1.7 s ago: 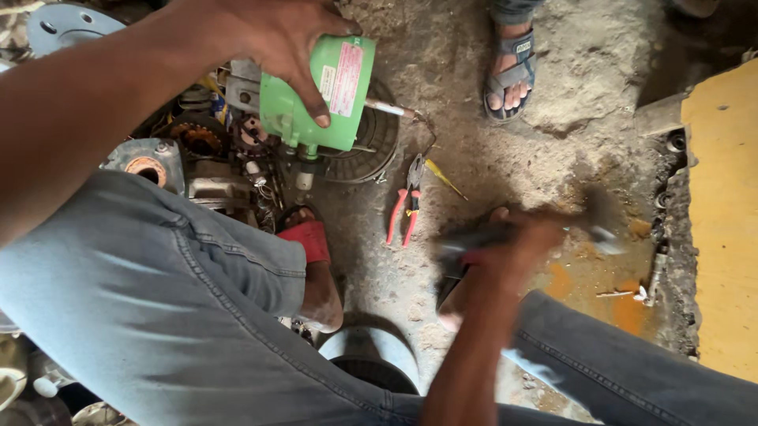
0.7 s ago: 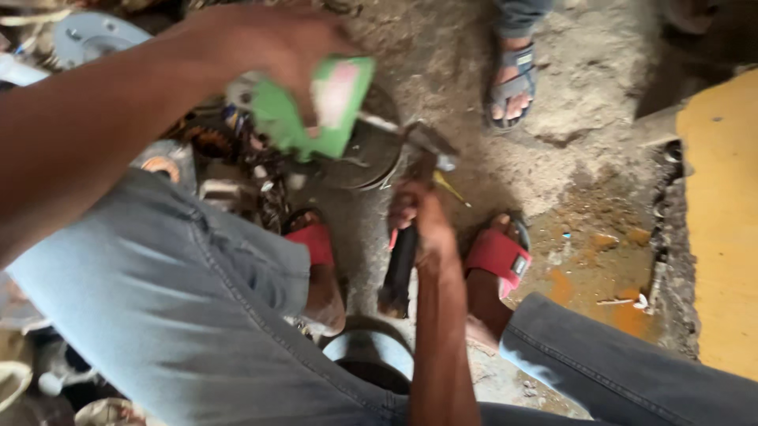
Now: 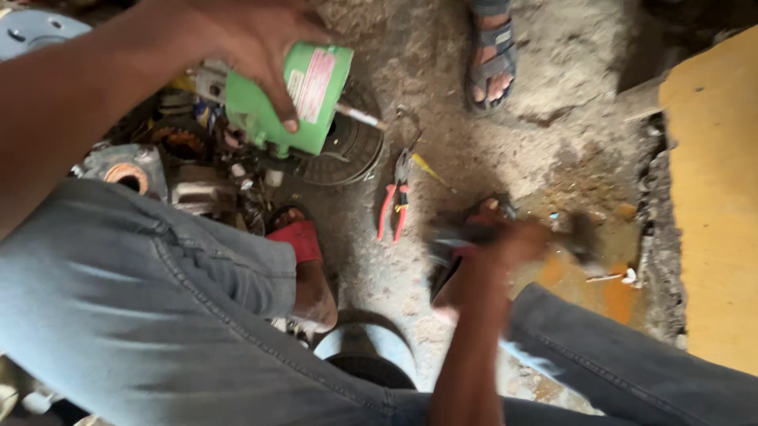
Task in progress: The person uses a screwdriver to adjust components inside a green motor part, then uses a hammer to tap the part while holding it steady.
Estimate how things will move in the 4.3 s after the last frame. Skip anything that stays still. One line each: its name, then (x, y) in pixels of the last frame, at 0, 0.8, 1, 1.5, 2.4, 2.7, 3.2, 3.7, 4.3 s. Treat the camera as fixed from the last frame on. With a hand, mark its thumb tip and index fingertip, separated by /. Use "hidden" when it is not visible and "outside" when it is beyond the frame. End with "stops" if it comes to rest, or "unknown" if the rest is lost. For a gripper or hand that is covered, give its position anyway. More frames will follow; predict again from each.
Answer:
green electric motor: (287, 98) (283, 99) (285, 100) (276, 91) (271, 91) (272, 84) (271, 93) (266, 96) (282, 98)
hammer with black-wrapped handle: (521, 239) (566, 249) (387, 227) (515, 231) (536, 236) (373, 220) (567, 248) (393, 218) (420, 224)
left hand: (284, 132)/(335, 40) (283, 127)/(327, 39) (277, 129)/(330, 49) (274, 129)/(330, 40) (272, 126)/(325, 36) (274, 121)/(328, 36) (275, 126)/(327, 39) (266, 131)/(326, 43) (284, 134)/(329, 44)
right hand: (530, 219)/(524, 217) (585, 220)/(573, 219) (402, 214)/(384, 214) (539, 211)/(529, 207) (558, 208)/(551, 206) (389, 193)/(392, 192) (587, 220)/(586, 226) (389, 195)/(393, 187) (441, 182)/(446, 183)

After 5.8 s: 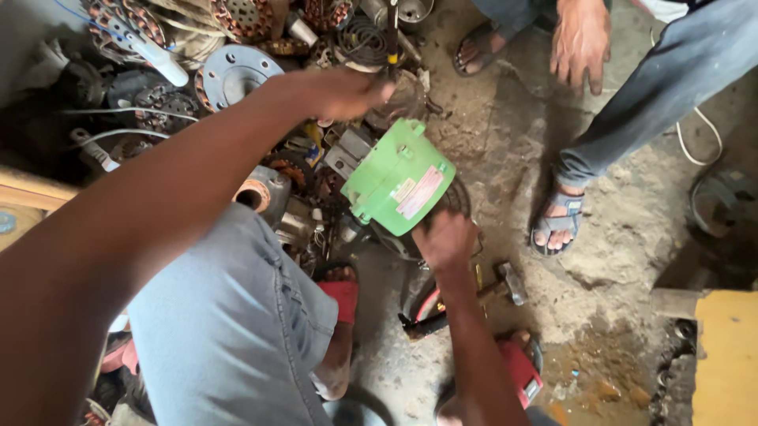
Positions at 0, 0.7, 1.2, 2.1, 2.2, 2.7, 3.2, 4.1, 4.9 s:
green electric motor: (398, 178) (400, 184) (417, 198) (428, 195) (429, 185) (418, 188) (412, 190) (431, 169) (418, 183)
left hand: (391, 91)/(373, 89) (386, 124)/(357, 131) (397, 131)/(387, 126) (412, 157)/(403, 144) (412, 158)/(403, 142) (408, 164)/(401, 146) (405, 165)/(399, 137) (410, 129)/(387, 106) (380, 121)/(371, 123)
right hand: (412, 222)/(431, 221) (402, 218)/(438, 230) (427, 231)/(440, 222) (443, 220)/(458, 197) (458, 224)/(471, 194) (455, 198)/(445, 179) (446, 187)/(442, 179) (469, 198)/(466, 195) (469, 192)/(467, 202)

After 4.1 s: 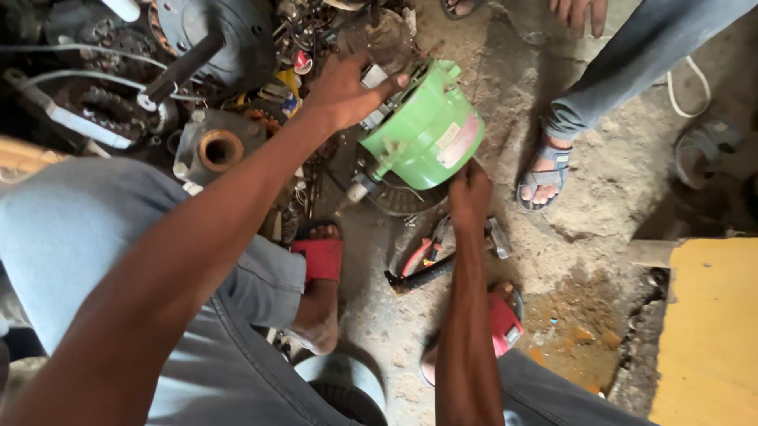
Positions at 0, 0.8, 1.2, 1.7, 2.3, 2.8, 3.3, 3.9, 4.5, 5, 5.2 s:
green electric motor: (424, 128) (411, 142) (415, 131) (412, 138) (409, 141) (407, 132) (405, 120) (413, 122) (413, 131) (404, 132) (405, 130)
hammer with black-wrapped handle: (449, 264) (449, 264) (446, 253) (469, 265) (445, 282) (443, 263) (427, 262) (427, 260) (424, 263) (449, 276) (430, 267)
left hand: (407, 81)/(379, 56) (373, 72)/(360, 76) (395, 195)/(468, 120) (389, 190)/(465, 140) (386, 186)/(459, 141) (383, 182)/(456, 138) (385, 178)/(458, 138) (387, 174)/(450, 139) (389, 193)/(457, 154) (374, 182)/(451, 142) (375, 180)/(445, 143)
right hand: (461, 160)/(456, 157) (463, 152)/(459, 163) (488, 213)/(499, 225) (481, 241)/(476, 246) (458, 242)/(453, 252) (450, 225)/(450, 228) (438, 233)/(441, 236) (440, 225)/(438, 229) (435, 226)/(431, 234) (457, 240)/(451, 247) (435, 241)/(436, 247)

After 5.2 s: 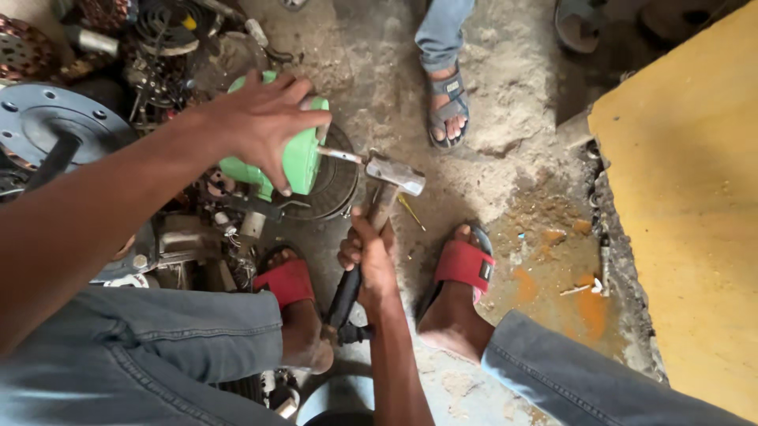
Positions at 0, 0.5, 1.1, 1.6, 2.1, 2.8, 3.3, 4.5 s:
green electric motor: (275, 136) (275, 123) (268, 126) (263, 133) (260, 133) stops
hammer with black-wrapped handle: (365, 246) (516, 254) (366, 239) (524, 268) (355, 245) (352, 261) (421, 252) (423, 254)
left hand: (275, 195)/(322, 126) (271, 183)/(312, 123) (263, 196)/(311, 130) (258, 191)/(305, 129) (257, 192)/(299, 132) (261, 195)/(303, 115) (252, 199)/(293, 137) (307, 166)/(329, 144)
right hand: (360, 220)/(367, 225) (512, 224)/(493, 233) (356, 221)/(364, 220) (494, 221)/(499, 228) (347, 216)/(353, 217) (338, 248)/(351, 227) (425, 243)/(416, 225) (403, 232)/(422, 229)

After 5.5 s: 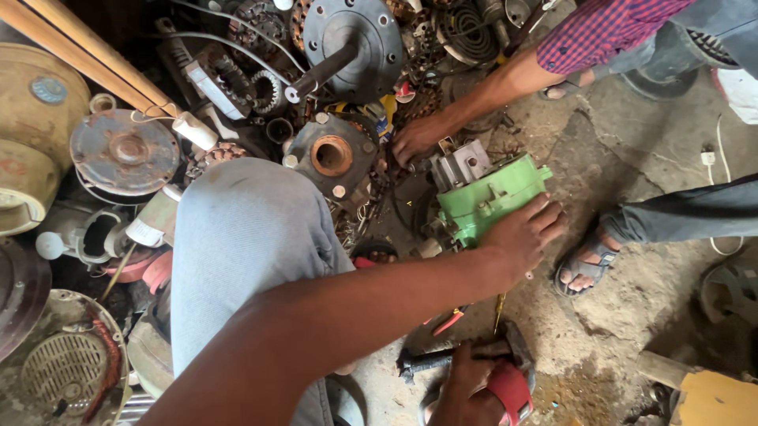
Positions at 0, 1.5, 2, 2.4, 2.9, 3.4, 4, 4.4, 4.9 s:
green electric motor: (493, 204) (518, 212) (529, 229) (553, 252) (527, 233) (525, 229) (530, 232) (531, 234) (540, 231)
hammer with black-wrapped handle: (468, 356) (478, 358) (468, 371) (466, 370) (554, 405) (547, 395) (547, 403) (539, 399) (552, 421)
left hand: (519, 263)/(532, 245) (473, 202)/(469, 193) (507, 220)/(487, 202) (549, 245)/(539, 212) (573, 267)/(574, 228) (573, 262)/(577, 219) (561, 273)/(578, 220) (570, 265)/(577, 222) (562, 269)/(588, 234)
right hand: (470, 343)/(489, 369) (500, 326)/(508, 319) (461, 357)/(471, 366) (472, 348)/(470, 346) (556, 369)/(540, 364) (536, 338)/(524, 342) (538, 348)/(531, 352) (525, 341)/(524, 341) (544, 368)/(547, 374)

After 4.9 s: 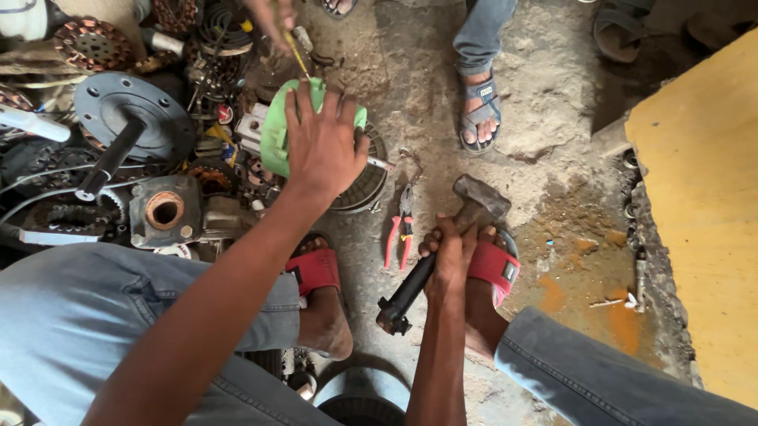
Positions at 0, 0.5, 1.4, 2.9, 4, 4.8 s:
green electric motor: (311, 133) (311, 131) (315, 138) (292, 141) (268, 136) (246, 135)
hammer with black-wrapped handle: (438, 253) (423, 253) (420, 280) (405, 269) stops
thin yellow screwdriver: (295, 51) (295, 51) (295, 51) (295, 51) outside (261, 125)
left hand: (362, 139)/(346, 99) (369, 142)/(361, 105) (282, 156)/(278, 151) (266, 161)/(258, 154) (256, 158)/(246, 150) (260, 149)/(233, 141)
right hand: (441, 216)/(453, 218) (425, 217)/(436, 219) (426, 248)/(427, 249) outside outside (264, 136)/(257, 122)

